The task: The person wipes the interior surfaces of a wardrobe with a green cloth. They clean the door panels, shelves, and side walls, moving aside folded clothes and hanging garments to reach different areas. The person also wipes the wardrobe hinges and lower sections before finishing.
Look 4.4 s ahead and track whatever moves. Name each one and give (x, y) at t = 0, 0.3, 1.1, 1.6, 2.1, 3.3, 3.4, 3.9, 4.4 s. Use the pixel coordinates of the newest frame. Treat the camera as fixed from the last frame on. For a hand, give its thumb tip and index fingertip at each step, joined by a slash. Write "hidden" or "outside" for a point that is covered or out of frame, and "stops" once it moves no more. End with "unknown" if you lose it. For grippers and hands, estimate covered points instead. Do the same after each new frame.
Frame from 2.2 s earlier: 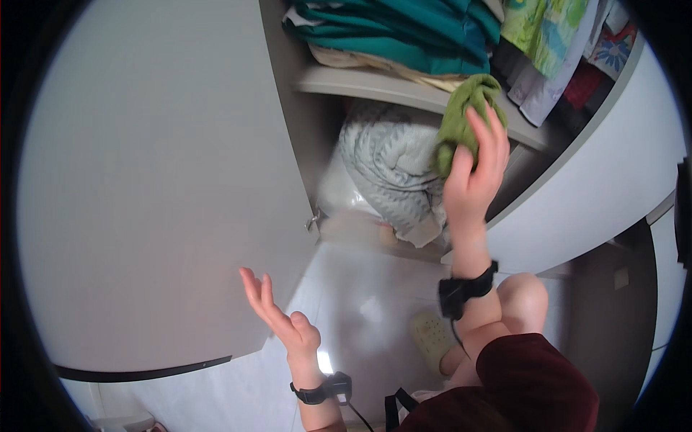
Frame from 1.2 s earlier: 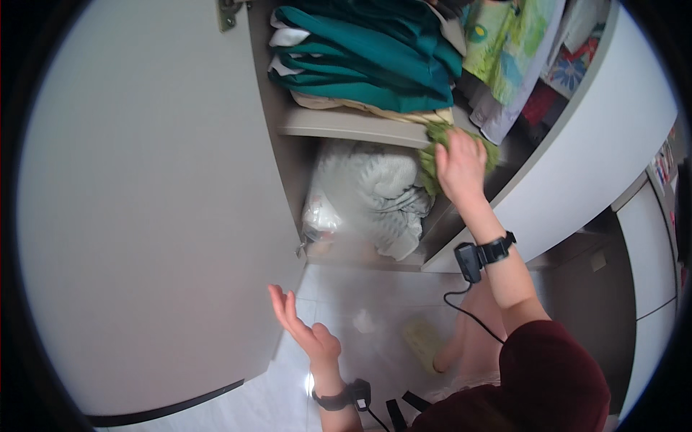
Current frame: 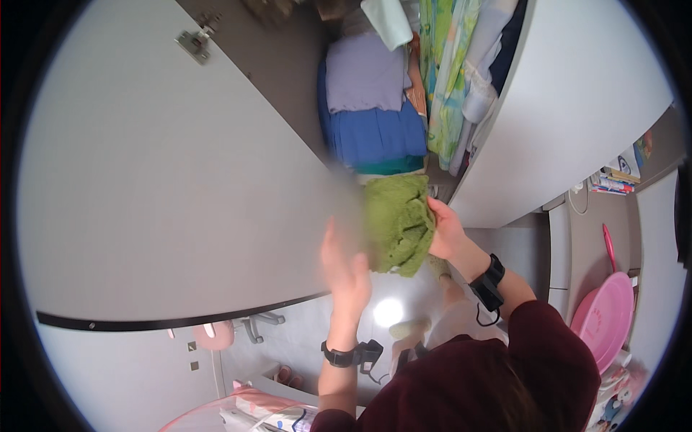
green cloth: (397, 222) (438, 186) (461, 104) (591, 77) hidden (672, 278) hidden hidden hidden
white wardrobe door: (573, 108) (573, 108) (606, 47) hidden hidden hidden hidden hidden hidden
left hand: (359, 252)/(341, 227) (434, 219)/(420, 178) (414, 84)/(438, 77) (600, 89)/(587, 55) unknown
right hand: (426, 197)/(396, 196) (478, 174)/(430, 160) (493, 76)/(494, 62) (539, 174)/(537, 156) (581, 282)/(594, 283) unknown

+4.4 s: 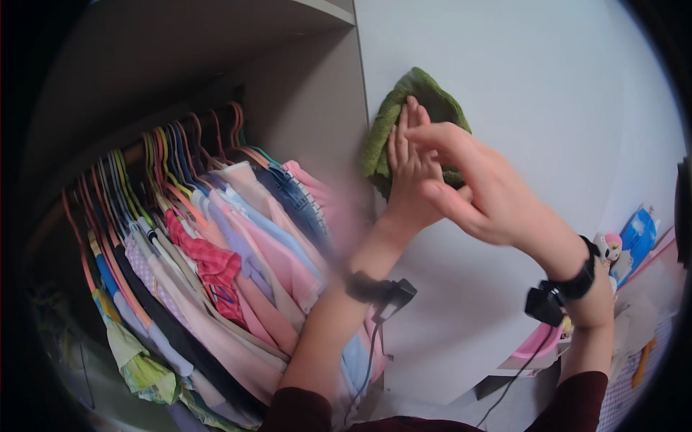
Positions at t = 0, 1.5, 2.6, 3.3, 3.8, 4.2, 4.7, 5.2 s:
green cloth: (415, 127) outside outside (404, 58) (590, 107) (579, 156) (394, 195) (569, 251)
left hand: (468, 173)/(422, 106) (413, 33)/outside (423, 23)/outside (374, 86)/(343, 43) unknown
right hand: (433, 185)/(421, 144) outside outside (357, 81)/(350, 29) (556, 90)/(569, 48) (557, 150)/(578, 107) (373, 221)/(359, 172) (552, 252)/(579, 222)

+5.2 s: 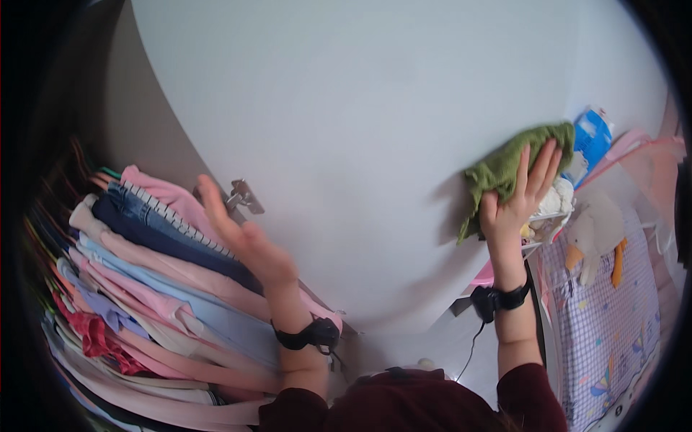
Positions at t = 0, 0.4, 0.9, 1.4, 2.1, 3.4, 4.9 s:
green cloth: (514, 173) (377, 165) (307, 218) (497, 245) (309, 230) (358, 256) (454, 286)
white wardrobe door: (362, 135) (362, 135) (362, 135) (362, 135) (362, 135) (362, 135) (347, 154)
left hand: (245, 224)/(204, 180) (250, 249)/(211, 213) (240, 261)/(204, 224) (304, 251)/(258, 204) (280, 284)/(245, 243) (316, 293)/(284, 263) (441, 291)/(409, 249)
right hand: (487, 176)/(522, 132) (336, 195)/(351, 135) (297, 243)/(269, 212) (481, 237)/(521, 211) (285, 254)/(270, 231) (346, 267)/(325, 252) (446, 279)/(459, 262)

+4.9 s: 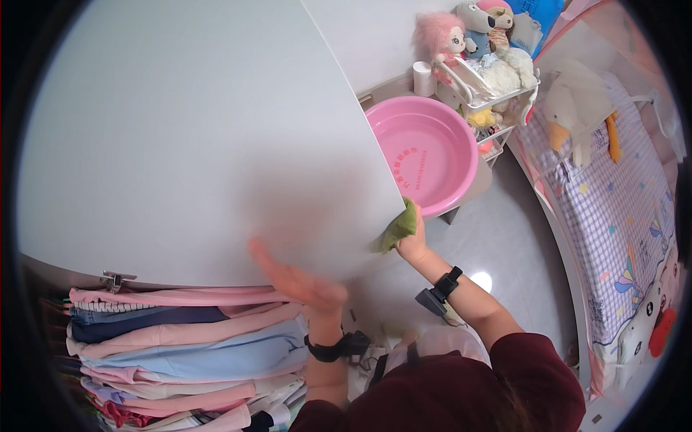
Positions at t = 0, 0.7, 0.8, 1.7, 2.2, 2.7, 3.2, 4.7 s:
green cloth: (399, 227) (205, 197) (219, 226) (389, 259) (291, 291) (353, 272) (342, 273) (326, 297)
white wardrobe door: (216, 140) (320, 271) stops
left hand: (330, 280)/(261, 251) (231, 344)/(188, 325) (235, 337)/(198, 321) (312, 327)/(274, 335) (316, 343)/(276, 342) (329, 337)/(292, 332) (329, 343)/(294, 339) (346, 331)/(317, 325)
right hand: (388, 220)/(394, 196) (207, 223)/(144, 211) (222, 250)/(182, 247) (387, 250)/(381, 259) (290, 295)/(271, 304) (347, 270)/(337, 279) (336, 276)/(328, 283) (326, 302)/(312, 306)

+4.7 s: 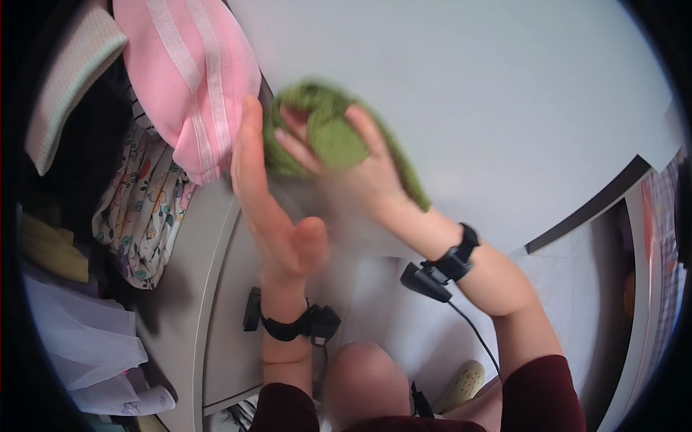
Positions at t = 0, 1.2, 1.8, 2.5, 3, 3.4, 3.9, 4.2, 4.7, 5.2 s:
green cloth: (335, 138) (358, 217) (523, 229) (367, 252) (411, 285) (451, 242) (486, 285) (456, 292) (359, 298) (328, 282)
white wardrobe door: (454, 86) (454, 86) (454, 86) (454, 86) (454, 86) (454, 86) (373, 196) (356, 167) (432, 138) (432, 138)
left hand: (325, 228)/(247, 116) (323, 238)/(270, 182) (355, 253)/(322, 210) (324, 268)/(280, 226) (341, 294)/(307, 257) (359, 312)/(333, 277) (355, 340)/(339, 312) unknown
right hand: (322, 158)/(284, 125) (345, 226)/(330, 195) (475, 247)/(510, 211) (363, 267)/(345, 249) (402, 292)/(383, 285) (434, 257)/(436, 238) (463, 269)/(502, 270) (444, 274)/(464, 276) (354, 310)/(359, 294) (323, 281)/(322, 246)

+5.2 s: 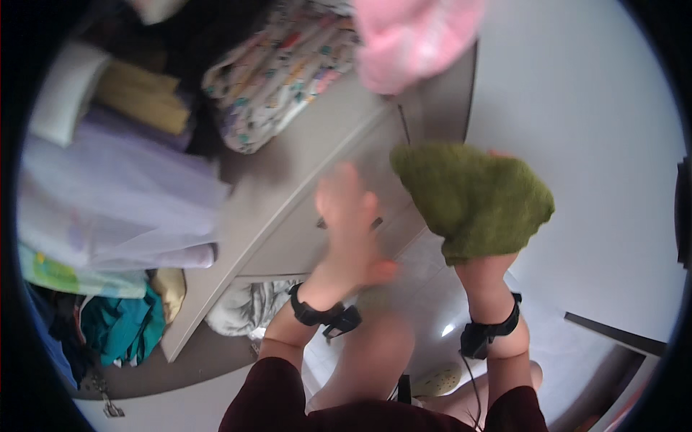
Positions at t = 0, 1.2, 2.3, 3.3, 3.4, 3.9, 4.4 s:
green cloth: (476, 200) (516, 58) (474, 100) (426, 173) (414, 169) (481, 107) (481, 89)
left hand: (403, 271)/(366, 185) (419, 112)/(384, 92) (435, 96)/(412, 86) (423, 114)/(400, 89) (419, 113)/(396, 89) (422, 120)/(391, 93) (425, 127)/(392, 97)
right hand: (477, 193)/(486, 148) (511, 43)/(505, 31) (473, 112)/(461, 86) (407, 208)/(403, 175) (413, 204)/(405, 175) (462, 110)/(475, 92) (463, 105)/(459, 89)

